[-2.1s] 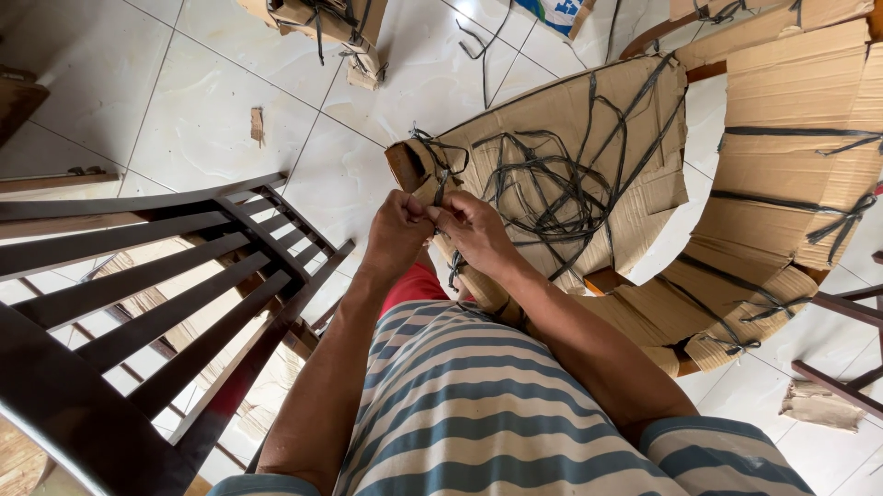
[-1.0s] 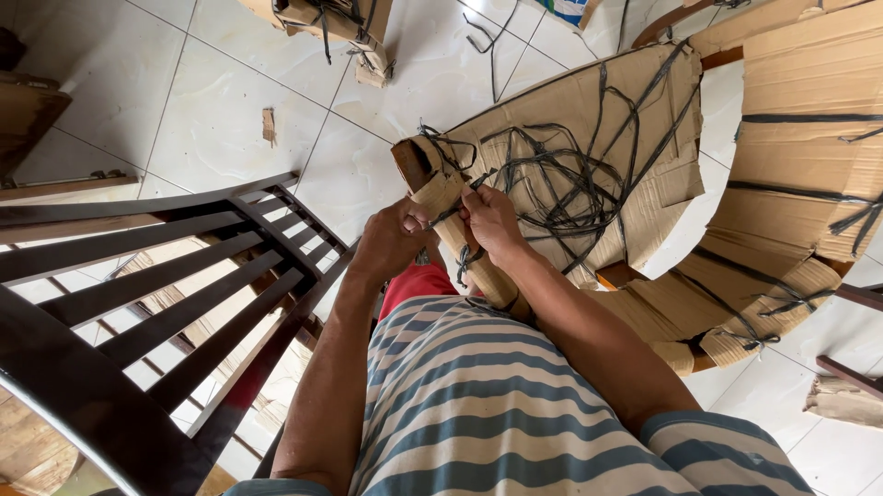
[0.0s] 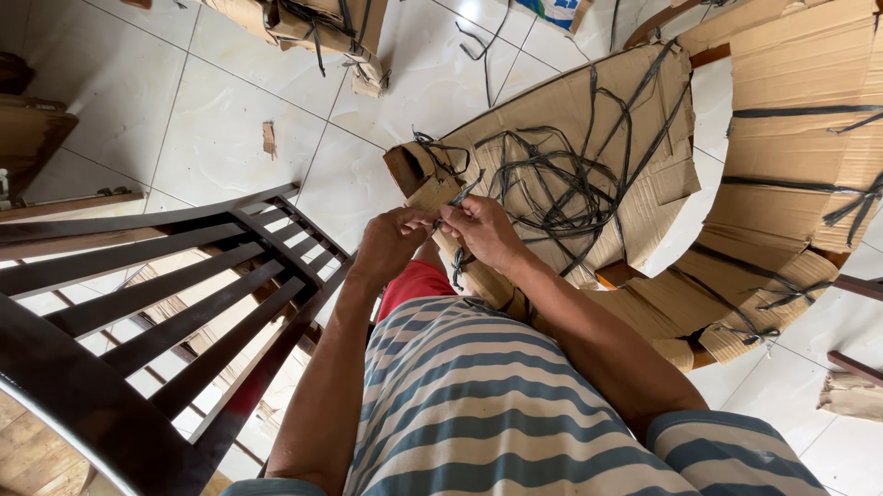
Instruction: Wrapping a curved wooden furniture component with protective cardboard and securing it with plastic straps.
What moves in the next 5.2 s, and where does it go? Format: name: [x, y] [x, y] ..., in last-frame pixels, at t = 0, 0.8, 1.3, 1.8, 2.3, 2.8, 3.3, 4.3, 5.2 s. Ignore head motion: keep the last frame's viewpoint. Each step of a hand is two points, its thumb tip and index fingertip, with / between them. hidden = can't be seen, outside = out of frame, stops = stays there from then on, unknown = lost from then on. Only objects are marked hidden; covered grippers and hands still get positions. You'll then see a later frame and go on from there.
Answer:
black plastic strap: [441, 218] [448, 214] [441, 217] [425, 229] [431, 231] [434, 229] [441, 225] [445, 229] [448, 230]
right hand: [442, 211]/[442, 224] [470, 229]/[465, 232] [472, 232]/[468, 232] [437, 226]/[434, 222] [437, 226]/[436, 220] [442, 228]/[439, 218] [451, 232]/[455, 240] [452, 228]/[456, 226] [462, 224]/[462, 223]

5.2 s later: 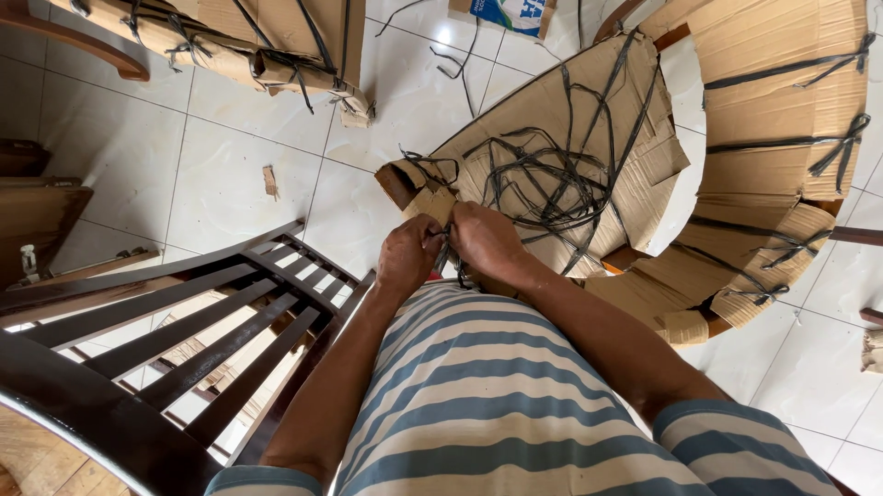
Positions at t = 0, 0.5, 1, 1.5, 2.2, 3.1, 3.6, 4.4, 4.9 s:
black plastic strap: [444, 233] [452, 234] [457, 226] [458, 224] [467, 214] [454, 222] [447, 229] stops
left hand: [438, 240]/[436, 233] [444, 235]/[443, 225] [451, 237]/[449, 231] [452, 232]/[449, 228] [456, 226]/[457, 233] [437, 213]/[448, 223] [428, 224]/[423, 244] [453, 255]/[442, 279] [426, 239]/[427, 254]
right hand: [457, 226]/[457, 225] [458, 221]/[454, 215] [465, 225]/[463, 222] [468, 210]/[465, 213] [478, 202]/[476, 216] [479, 190]/[463, 206] [464, 194]/[449, 216] [482, 173]/[462, 193] [489, 173]/[466, 193]

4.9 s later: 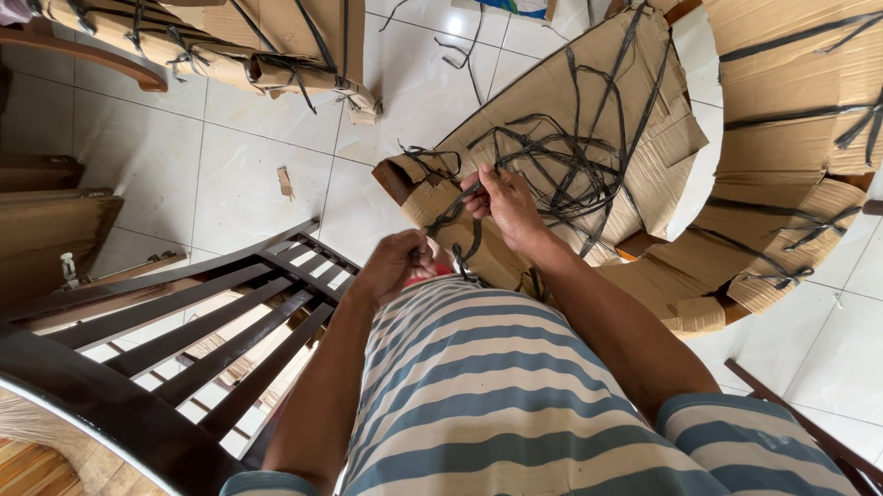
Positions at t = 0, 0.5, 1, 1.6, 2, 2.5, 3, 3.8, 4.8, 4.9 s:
black plastic strap: [444, 218] [441, 209] [446, 207] [449, 210] [451, 207] [450, 204] [420, 194] [412, 189] [422, 189] [421, 199]
left hand: [424, 233]/[426, 248] [415, 219]/[414, 206] [415, 231]/[407, 245] [411, 235]/[408, 254] [394, 216]/[399, 240] [422, 220]/[419, 203] [436, 211]/[437, 217] [429, 200]/[425, 219] [426, 221]/[417, 188] [425, 220]/[416, 188]
right hand: [484, 163]/[463, 184] [476, 166]/[457, 187] [485, 153]/[473, 183] [493, 177]/[483, 200] [495, 174]/[480, 201] [487, 164]/[483, 189] [426, 184]/[424, 181] [438, 197]/[432, 189] [430, 197]/[431, 191] [431, 200]/[428, 196]

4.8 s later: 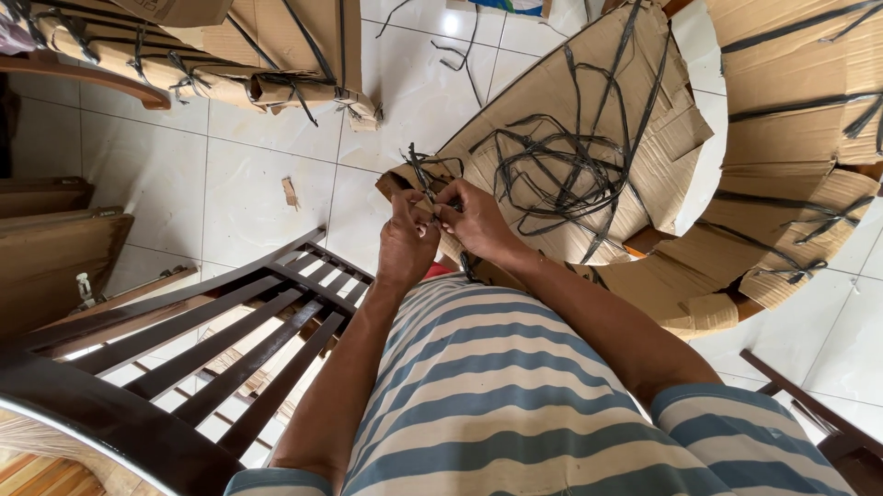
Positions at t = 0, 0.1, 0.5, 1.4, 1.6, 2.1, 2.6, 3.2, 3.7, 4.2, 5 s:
curved wooden chair wrapped in cardboard: [669, 127] [669, 127] [669, 127] [669, 127] [669, 127] [669, 127] [674, 174] [678, 173] [667, 173] [674, 171] [656, 148]
black plastic strap: [428, 198] [427, 209] [428, 218] [433, 222] [433, 222] [451, 218] stops
left hand: [433, 231]/[423, 199] [433, 230]/[422, 199] [426, 229]/[420, 201] [430, 226]/[428, 225] [425, 230]/[424, 230] [412, 222]/[392, 209] [422, 183]/[392, 187] [429, 187]/[421, 193] [433, 190]/[411, 197] [429, 193]/[395, 184] [407, 166]/[414, 163]
right hand: [437, 207]/[437, 201] [438, 210]/[435, 206] [435, 218]/[429, 215] [439, 216]/[436, 225] [440, 211]/[441, 219] [496, 203]/[497, 200] [712, 248]/[768, 239] [760, 280]/[825, 278] [758, 278]/[823, 275] [771, 285]/[830, 284] [738, 295]/[745, 299]

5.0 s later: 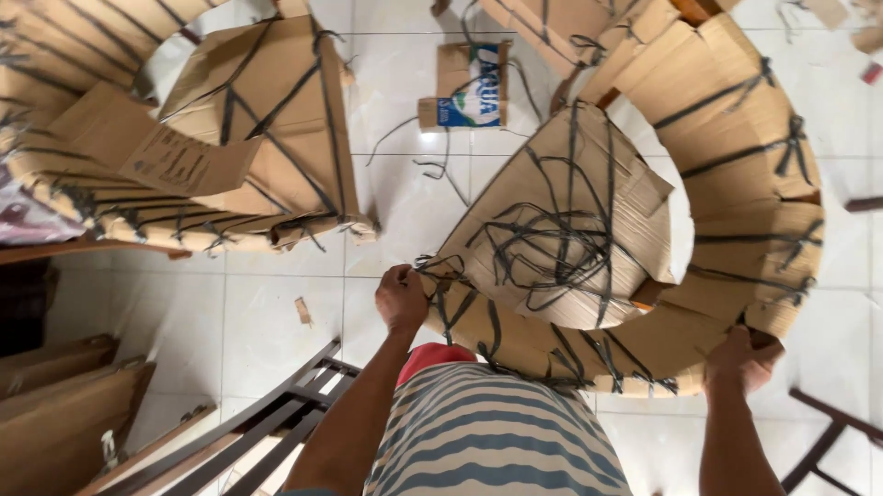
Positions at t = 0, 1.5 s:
left hand: [408, 274]/[413, 270] [254, 178]/[253, 177]
right hand: [742, 334]/[751, 337] [668, 415]/[691, 419]

